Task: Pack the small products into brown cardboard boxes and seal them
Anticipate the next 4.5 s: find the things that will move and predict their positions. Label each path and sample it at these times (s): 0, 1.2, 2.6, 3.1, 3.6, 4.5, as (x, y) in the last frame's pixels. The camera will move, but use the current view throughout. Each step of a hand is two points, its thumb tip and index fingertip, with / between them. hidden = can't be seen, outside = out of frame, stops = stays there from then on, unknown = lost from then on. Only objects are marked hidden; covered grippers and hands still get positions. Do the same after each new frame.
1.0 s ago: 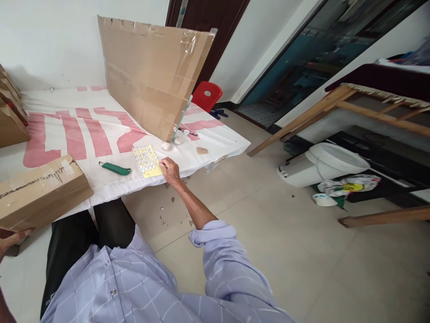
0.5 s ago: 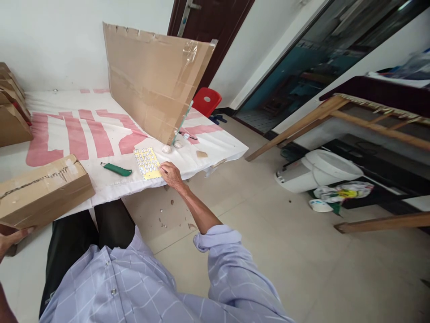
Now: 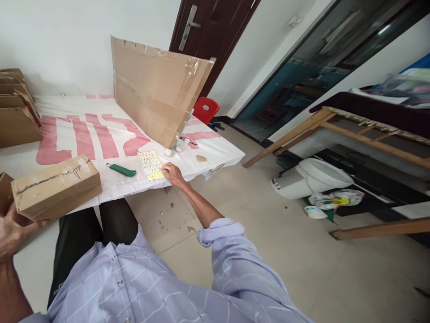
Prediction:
small brown cardboard box: hidden (50, 199) (77, 196) (78, 194) (78, 195) (78, 197)
green utility knife: (122, 170) (122, 170) (122, 170) (122, 170) (118, 166) (109, 157)
right hand: (162, 170)/(160, 172) (74, 242)/(55, 224) unknown

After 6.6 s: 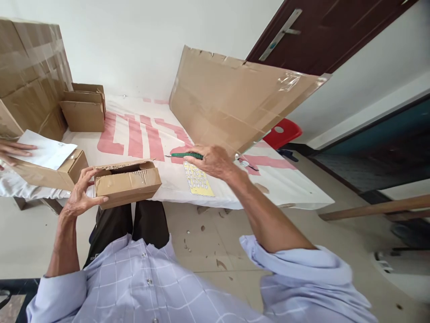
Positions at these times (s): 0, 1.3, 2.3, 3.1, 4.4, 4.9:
green utility knife: (187, 155) hidden (172, 178) stops
right hand: (181, 160)/(178, 159) (150, 168)/(149, 168) (150, 165)/(158, 172) (149, 153)/(154, 158) (224, 162)/(219, 164) (221, 164)/(217, 166)

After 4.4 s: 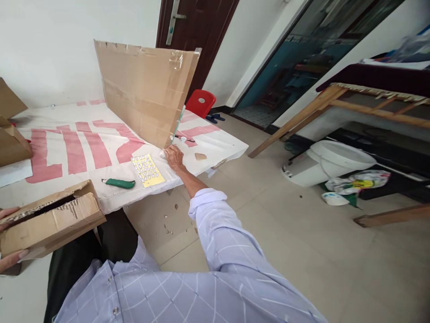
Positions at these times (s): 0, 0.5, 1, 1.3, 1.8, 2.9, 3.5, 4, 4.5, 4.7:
small brown cardboard box: hidden hidden (59, 221) (63, 220) (67, 220) (71, 223) (70, 219) (72, 222) (77, 221) (81, 217)
right hand: (165, 152)/(163, 155) (164, 154)/(162, 157) (162, 157)/(163, 156) (162, 160)/(165, 159) (153, 152)/(154, 151) (92, 238)/(96, 242) (69, 231)/(80, 234) (82, 220)/(89, 212) (95, 198)/(98, 207) (102, 195)/(100, 205)

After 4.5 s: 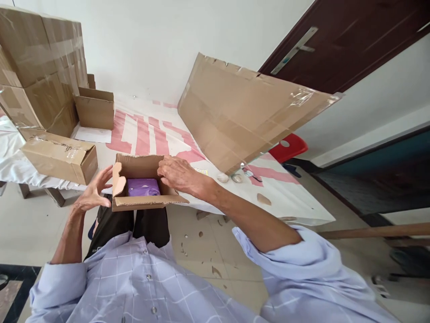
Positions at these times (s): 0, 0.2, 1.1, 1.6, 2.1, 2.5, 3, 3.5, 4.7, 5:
small brown cardboard box: (142, 184) (144, 183) (148, 184) (143, 179) (135, 169) (142, 165) stops
purple tissue pack: (143, 187) (143, 187) (142, 187) (140, 179) (158, 140) (149, 159) (138, 108) (136, 109) (160, 77) (149, 79)
left hand: (114, 201)/(115, 164) (123, 207)/(119, 168) (127, 207)/(120, 166) (121, 199)/(116, 160) (118, 184)/(109, 150) (133, 178)/(127, 135) (120, 113)/(124, 108) (120, 108)/(122, 107) (136, 92)/(132, 55) (135, 104)/(135, 59)
right hand: (168, 175)/(166, 182) (173, 174)/(167, 182) (156, 190)/(154, 185) (150, 172)/(153, 178) (168, 130)/(171, 135) (149, 147)/(155, 152) (158, 113)/(144, 118) (150, 107)/(140, 114) (151, 106)/(153, 87) (143, 102)/(153, 80)

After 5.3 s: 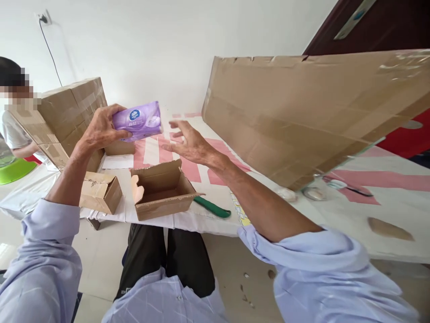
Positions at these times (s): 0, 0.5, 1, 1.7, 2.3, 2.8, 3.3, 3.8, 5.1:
small brown cardboard box: (163, 192) (163, 192) (163, 192) (163, 192) (163, 192) (167, 194) (121, 159) hidden (122, 130)
purple tissue pack: (138, 121) (121, 146) (117, 138) (115, 148) (124, 157) (124, 157) hidden hidden hidden
white paper slip: (118, 161) (118, 161) (118, 161) (140, 163) (151, 159) (151, 159) (151, 159) (151, 161) (156, 162)
left hand: (131, 134)/(128, 119) (117, 153)/(116, 145) (112, 146)/(110, 137) (110, 153)/(110, 147) (113, 161)/(113, 155) (111, 170)/(111, 168) (129, 170)/(128, 177) unknown
right hand: (160, 148)/(164, 124) (175, 174)/(181, 175) (158, 157)/(154, 159) (156, 176)/(151, 172) (179, 172)/(166, 174) (181, 176)/(188, 188) (136, 152)/(144, 153) (157, 163)/(157, 159) (170, 172)/(167, 168)

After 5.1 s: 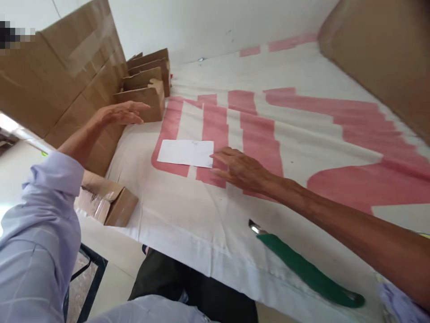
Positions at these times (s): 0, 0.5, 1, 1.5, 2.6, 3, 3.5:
small brown cardboard box: (107, 200) (106, 202) (111, 196) (153, 206) (142, 204) (142, 205) (158, 226)
white paper slip: (186, 153) (181, 153) (180, 152) (181, 157) (271, 186) stops
left hand: (138, 118)/(141, 112) (87, 213)/(108, 177) (110, 204)/(119, 171) (157, 218)/(169, 181) (126, 197)/(120, 155) (128, 212)/(114, 161) (137, 241)/(120, 189)
right hand: (209, 169)/(204, 160) (200, 168)/(198, 160) (205, 163)/(201, 163) (201, 166)/(201, 167) (246, 197)/(246, 188) (233, 223)/(230, 212) (213, 249)/(204, 226)

